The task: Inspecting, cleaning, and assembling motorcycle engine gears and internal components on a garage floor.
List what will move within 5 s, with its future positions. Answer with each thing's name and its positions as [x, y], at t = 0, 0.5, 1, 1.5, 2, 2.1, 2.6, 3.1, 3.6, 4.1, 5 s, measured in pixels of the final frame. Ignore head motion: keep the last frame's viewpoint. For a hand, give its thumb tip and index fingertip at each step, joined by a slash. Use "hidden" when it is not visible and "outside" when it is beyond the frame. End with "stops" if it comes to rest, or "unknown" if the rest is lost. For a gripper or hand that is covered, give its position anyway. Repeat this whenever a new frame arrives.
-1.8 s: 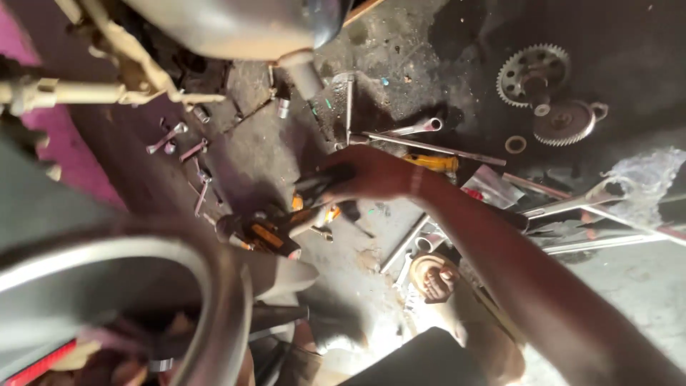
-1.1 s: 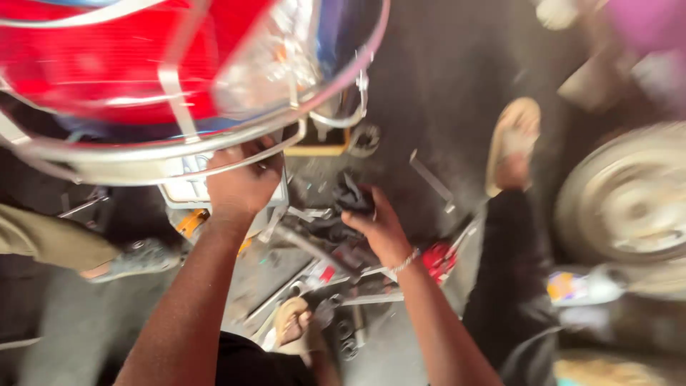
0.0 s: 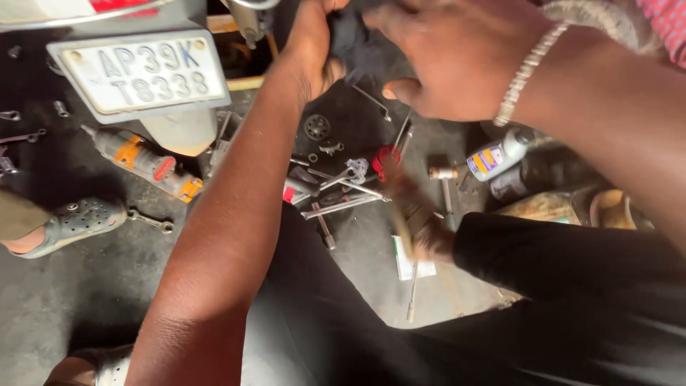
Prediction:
black cloth rag: [356, 41] [328, 50] [311, 128] [303, 150] [305, 159] [307, 167] [319, 169] [334, 211] [335, 179] [334, 199] [325, 196]
steel gear with pinion shaft: [330, 149] [330, 149] [330, 149] [330, 149] [350, 152] [352, 156] [336, 162] [300, 175] [321, 152] [331, 156] [335, 156]
left hand: outside/[359, 8] [342, 28]/[337, 35] [319, 123]/[309, 109] [303, 131]/[299, 134] [297, 146]/[294, 151] [300, 147]/[297, 151] [324, 148]/[308, 118] [323, 191]/[300, 138] [343, 158]/[310, 125] [337, 176]/[320, 146] [326, 168]/[315, 152]
right hand: [395, 90]/[383, 15] [363, 117]/[362, 63] [321, 139]/[319, 124] [348, 157]/[354, 128] [339, 153]/[350, 138] [340, 152]/[351, 144] [303, 135]/[322, 135] [334, 176]/[309, 115] [330, 154]/[324, 116] [337, 143]/[318, 114] [353, 126]/[318, 125]

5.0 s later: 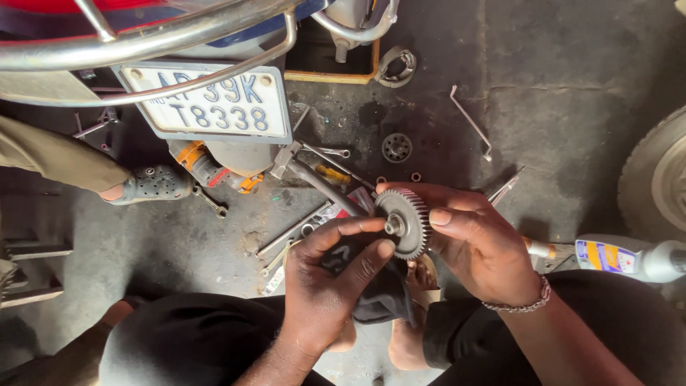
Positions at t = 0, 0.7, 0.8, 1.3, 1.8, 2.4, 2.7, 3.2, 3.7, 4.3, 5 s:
black cloth rag: [375, 284] [377, 288] [379, 296] [364, 296] [352, 300] [346, 287] [344, 286] [346, 285] [344, 285] [357, 286] [366, 277]
steel gear with pinion shaft: [401, 223] [386, 219] [384, 222] [377, 220] [381, 251] [372, 225] [380, 242] [385, 239] [384, 237] [389, 230] [389, 218]
left hand: [387, 250]/[381, 225] [407, 263]/[370, 189] [400, 264]/[375, 185] [377, 254]/[381, 194] [354, 259]/[376, 210] [350, 225]/[370, 220] [354, 232]/[374, 216] [359, 233]/[376, 216] [359, 234]/[370, 231] [364, 229]/[378, 238] [351, 208]/[365, 223]
right hand: [438, 217]/[395, 191] [416, 216]/[386, 195] [415, 221]/[394, 194] [399, 259]/[405, 231] [367, 281]/[367, 222] [366, 267]/[382, 207] [376, 273]/[380, 199] [373, 279]/[376, 192] [372, 290]/[374, 181] [387, 268]/[376, 203] [402, 236]/[400, 197]

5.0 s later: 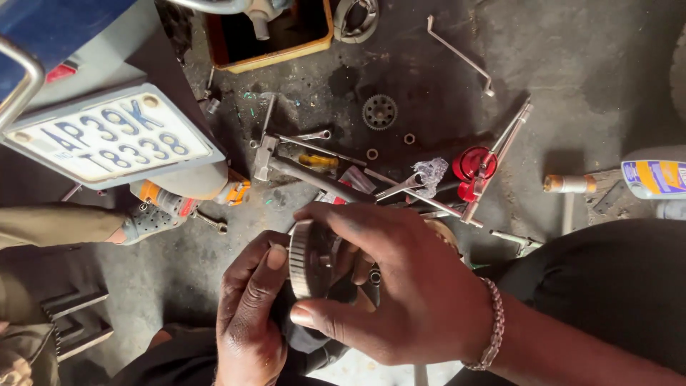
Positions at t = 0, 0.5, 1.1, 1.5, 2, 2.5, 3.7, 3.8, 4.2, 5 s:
black cloth rag: [309, 330] [315, 334] [300, 367] [297, 346] [283, 336] [274, 367] [258, 365] [268, 377] [266, 359] [288, 367]
steel gear with pinion shaft: [313, 261] [315, 256] [290, 294] [284, 288] [285, 272] [302, 288] [312, 279] [317, 271] [331, 258] [335, 255]
left hand: [275, 253]/[301, 261] [279, 253]/[313, 255] [258, 281]/[309, 243] [253, 275]/[297, 253] [241, 266]/[278, 260] [265, 305]/[283, 300] [295, 342]/[283, 323] [302, 355]/[299, 322] [301, 322]/[287, 290] [314, 331]/[313, 302]
right hand: [297, 314]/[306, 245] [295, 315]/[303, 243] [282, 365]/[264, 244] [275, 360]/[252, 242] [307, 325]/[273, 213] [339, 335]/[280, 232] [361, 323]/[287, 220] [370, 315]/[291, 213] [387, 301]/[305, 194] [394, 287]/[303, 195]

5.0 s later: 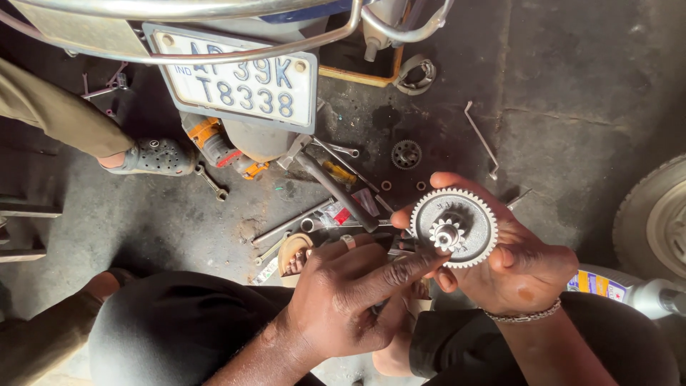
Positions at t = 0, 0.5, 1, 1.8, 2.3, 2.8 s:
black cloth rag: [377, 306] [379, 319] [373, 276] hidden hidden hidden
steel gear with pinion shaft: [453, 228] [488, 199] [373, 223] [428, 173] [432, 170] [438, 167]
left hand: [397, 287]/[432, 256] [401, 299]/[441, 268] [364, 314]/[357, 300] unknown
right hand: [510, 260]/[433, 177] [519, 237]/[479, 157] [376, 208]/[356, 201] [422, 173]/[434, 175] [418, 168]/[439, 166] [424, 163]/[448, 156]

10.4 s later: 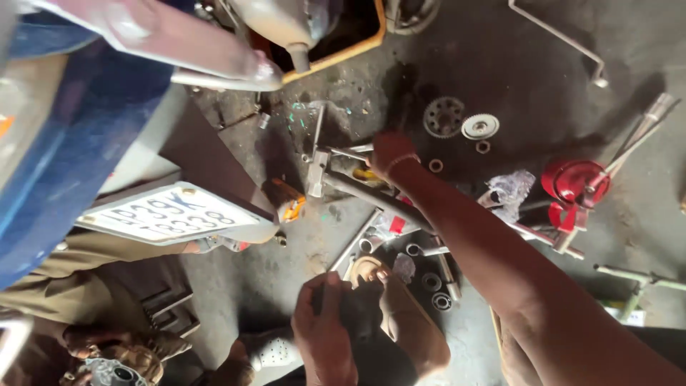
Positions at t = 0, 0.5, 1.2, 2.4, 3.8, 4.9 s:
black cloth rag: [357, 309] [379, 317] [305, 294] [316, 273] [370, 289] [334, 264]
T-handle socket wrench: [356, 155] [354, 152] [337, 268] [318, 212] [335, 196] [337, 192]
left hand: [330, 274]/[337, 272] [351, 278]/[358, 278] [262, 282]/[267, 283] [282, 264]/[286, 259] [372, 266]/[357, 265] [321, 247]/[313, 251]
right hand: [369, 162]/[375, 155] [365, 162]/[375, 155] [358, 246]/[345, 251] [341, 200]/[341, 201] [364, 180]/[363, 183] [366, 174]/[362, 175]

